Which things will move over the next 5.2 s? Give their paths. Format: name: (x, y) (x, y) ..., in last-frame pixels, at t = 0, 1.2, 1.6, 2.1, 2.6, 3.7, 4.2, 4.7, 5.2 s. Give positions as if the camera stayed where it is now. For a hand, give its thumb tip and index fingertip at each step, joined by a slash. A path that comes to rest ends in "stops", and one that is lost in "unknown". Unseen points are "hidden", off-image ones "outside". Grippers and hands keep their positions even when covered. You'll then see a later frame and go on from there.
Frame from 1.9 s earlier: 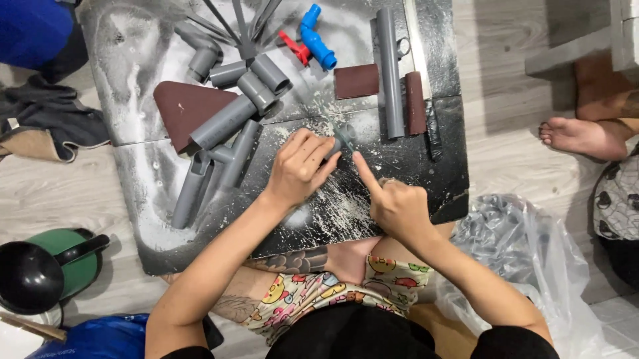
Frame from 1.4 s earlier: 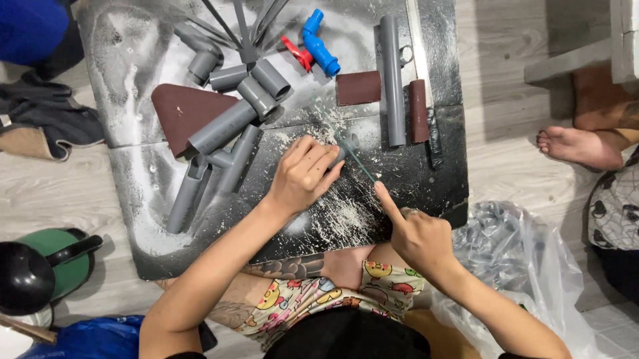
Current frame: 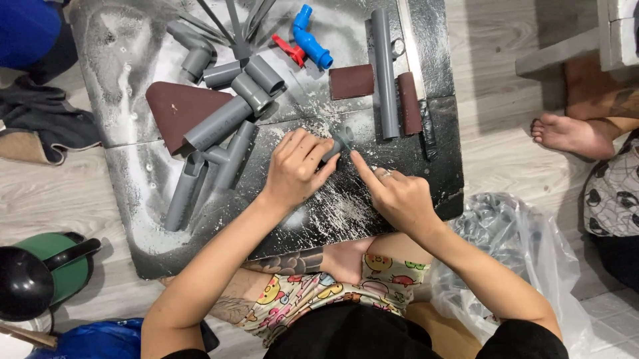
short gray PVC pipe piece: (333, 146) (330, 149) (330, 148) (333, 146) (331, 147) (335, 151) (326, 134) (314, 117) (319, 119)
green hacksaw blade: (337, 137) (334, 135) (335, 133) (356, 159) (335, 132) (350, 151) (412, 136) (364, 109) (370, 119)
left hand: (337, 151)/(330, 145) (334, 149)/(329, 145) (336, 149)/(330, 147) (338, 151)/(333, 147) (337, 147)/(331, 145) (340, 152)/(336, 149) (331, 138)/(325, 130) (319, 124)/(312, 101) (326, 123)/(329, 111)
right hand: (386, 175)/(352, 153) (375, 185)/(349, 157) (384, 190)/(355, 161) (406, 209)/(377, 181) (387, 183)/(358, 157) (388, 192)/(361, 167) (421, 193)/(426, 160) (374, 114)/(374, 100) (328, 111)/(330, 109)

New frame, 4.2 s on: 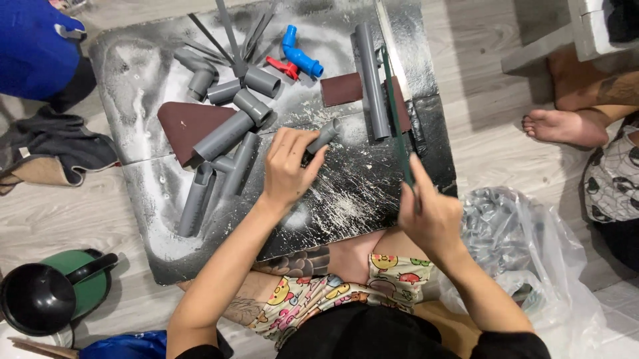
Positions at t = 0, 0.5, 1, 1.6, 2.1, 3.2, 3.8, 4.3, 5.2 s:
short gray PVC pipe piece: (321, 139) (306, 119) (310, 121) (311, 117) (313, 116) (309, 124) stops
green hacksaw blade: (398, 135) (353, 114) (358, 123) stops
left hand: (325, 142)/(319, 135) (311, 126)/(303, 106) (316, 124)/(317, 112) (315, 126)/(316, 113) (315, 127)/(316, 113) (317, 128)/(318, 112) (317, 125)/(322, 109) (316, 119)/(313, 105) (321, 121)/(316, 110)
right hand: (409, 184)/(409, 151) (360, 115)/(358, 104) (319, 116)/(321, 114) (321, 122)/(328, 117) (321, 120)/(326, 115) (317, 128)/(322, 120) (316, 128)/(327, 121) (344, 97)/(346, 99) (365, 74)/(374, 82)

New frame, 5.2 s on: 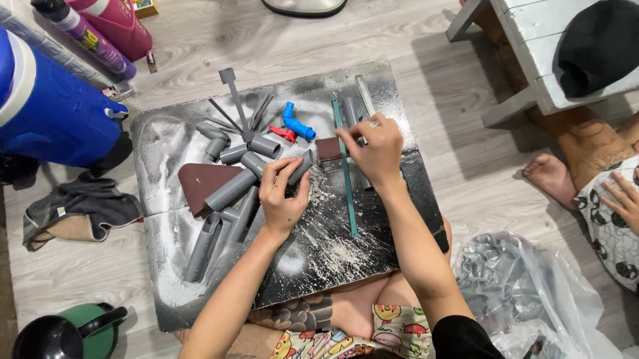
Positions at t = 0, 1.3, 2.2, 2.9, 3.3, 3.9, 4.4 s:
short gray PVC pipe piece: (301, 168) (307, 172) (314, 174) (313, 179) stops
long metal saw blade with black taped handle: (377, 132) (378, 132) (352, 126) (330, 137) (312, 145) (329, 123) (340, 117)
left hand: (308, 167)/(303, 158) (316, 174)/(308, 159) (318, 176)/(312, 165) (303, 168)/(301, 176) (300, 174)/(306, 172) (333, 211)/(313, 194) (325, 197)/(311, 198)
right hand: (343, 129)/(351, 134) (382, 137)/(384, 125) (350, 130)/(365, 113) (331, 144)/(344, 133) (315, 153)/(329, 148) (331, 133)/(345, 137) (343, 128)/(353, 129)

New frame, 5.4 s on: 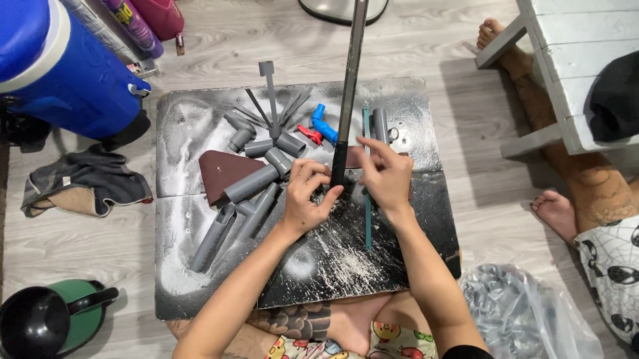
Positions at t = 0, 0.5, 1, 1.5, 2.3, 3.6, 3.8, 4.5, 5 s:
long metal saw blade with black taped handle: (349, 88) (426, 68) (404, 65) (396, 76) (418, 75) (452, 89) (455, 88) (464, 89) (429, 87)
blue plastic faucet with red handle: (321, 127) (321, 127) (321, 127) (321, 127) (321, 127) (321, 127) (321, 127) (332, 155) (178, 153)
left hand: (344, 183)/(329, 187) (336, 179)/(336, 180) (333, 183)/(334, 180) (335, 183)/(339, 178) (335, 182)/(336, 180) (338, 189)/(341, 183) (338, 176)/(343, 168) (330, 186)/(349, 177) (177, 176)/(191, 164)
right hand: (356, 151)/(356, 141) (373, 144)/(364, 138) (386, 146)/(372, 147) (386, 146)/(370, 157) (366, 152)/(389, 171) (376, 151)/(392, 173) (376, 148)/(390, 171) (383, 147)/(396, 168) (369, 153)/(380, 173)

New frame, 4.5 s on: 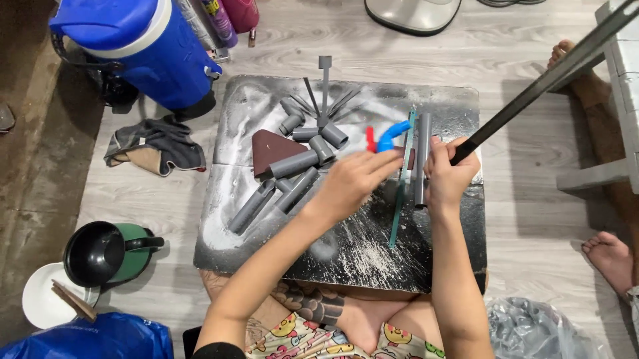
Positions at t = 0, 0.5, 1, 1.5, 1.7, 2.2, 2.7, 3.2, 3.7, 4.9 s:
short gray PVC pipe piece: (383, 171) (383, 171) (383, 171) (383, 171) (383, 171) (383, 171) (383, 171) (384, 168) (381, 172) (379, 155)
long metal saw blade with black taped handle: (534, 88) (498, 82) (494, 88) (480, 77) (475, 75) (463, 73) (461, 73) (467, 77) (471, 77) (502, 91)
blue plastic faucet with red handle: (387, 137) (252, 114) (260, 109) stops
left hand: (380, 164)/(401, 157) (248, 132)/(262, 124) (328, 151)/(336, 147) (379, 163)/(388, 152) (378, 158)/(390, 148) (376, 168)/(384, 145) (388, 168)/(390, 151) (393, 171)/(384, 157) (383, 174)/(381, 162) (385, 148)/(373, 150)
right hand: (438, 137)/(448, 158) (423, 141)/(431, 160) (435, 132)/(437, 150) (428, 132)/(434, 142) (426, 135)/(431, 145) (421, 136)/(428, 145) (419, 137)/(426, 146) (424, 136)/(430, 144) (427, 136)/(433, 146) (431, 139)/(433, 153)

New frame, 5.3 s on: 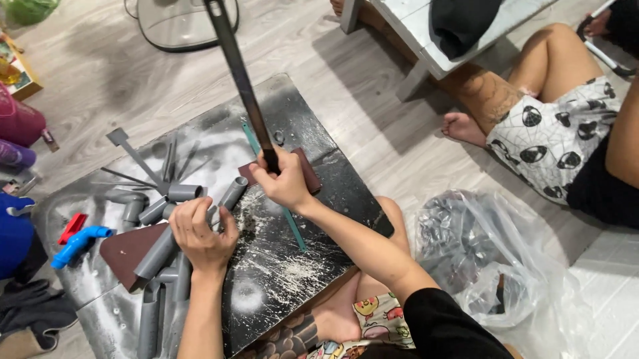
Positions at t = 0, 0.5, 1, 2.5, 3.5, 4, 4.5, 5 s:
long metal saw blade with black taped handle: (243, 86) (195, 122) (181, 126) (263, 115) (255, 191) (243, 189) (232, 187) (249, 195)
left hand: (218, 205)/(208, 196) (235, 202)/(225, 189) (247, 207)/(232, 191) (241, 198)/(234, 189) (236, 192)/(225, 184) (234, 194)/(223, 187) (235, 195)/(227, 189) (238, 194)/(229, 187)
right hand: (251, 166)/(260, 174) (246, 181)/(252, 184) (242, 187)/(246, 190) (265, 173)/(260, 173) (289, 218)/(279, 197) (301, 231)/(269, 209) (281, 220)/(247, 199) (295, 230)/(266, 210)

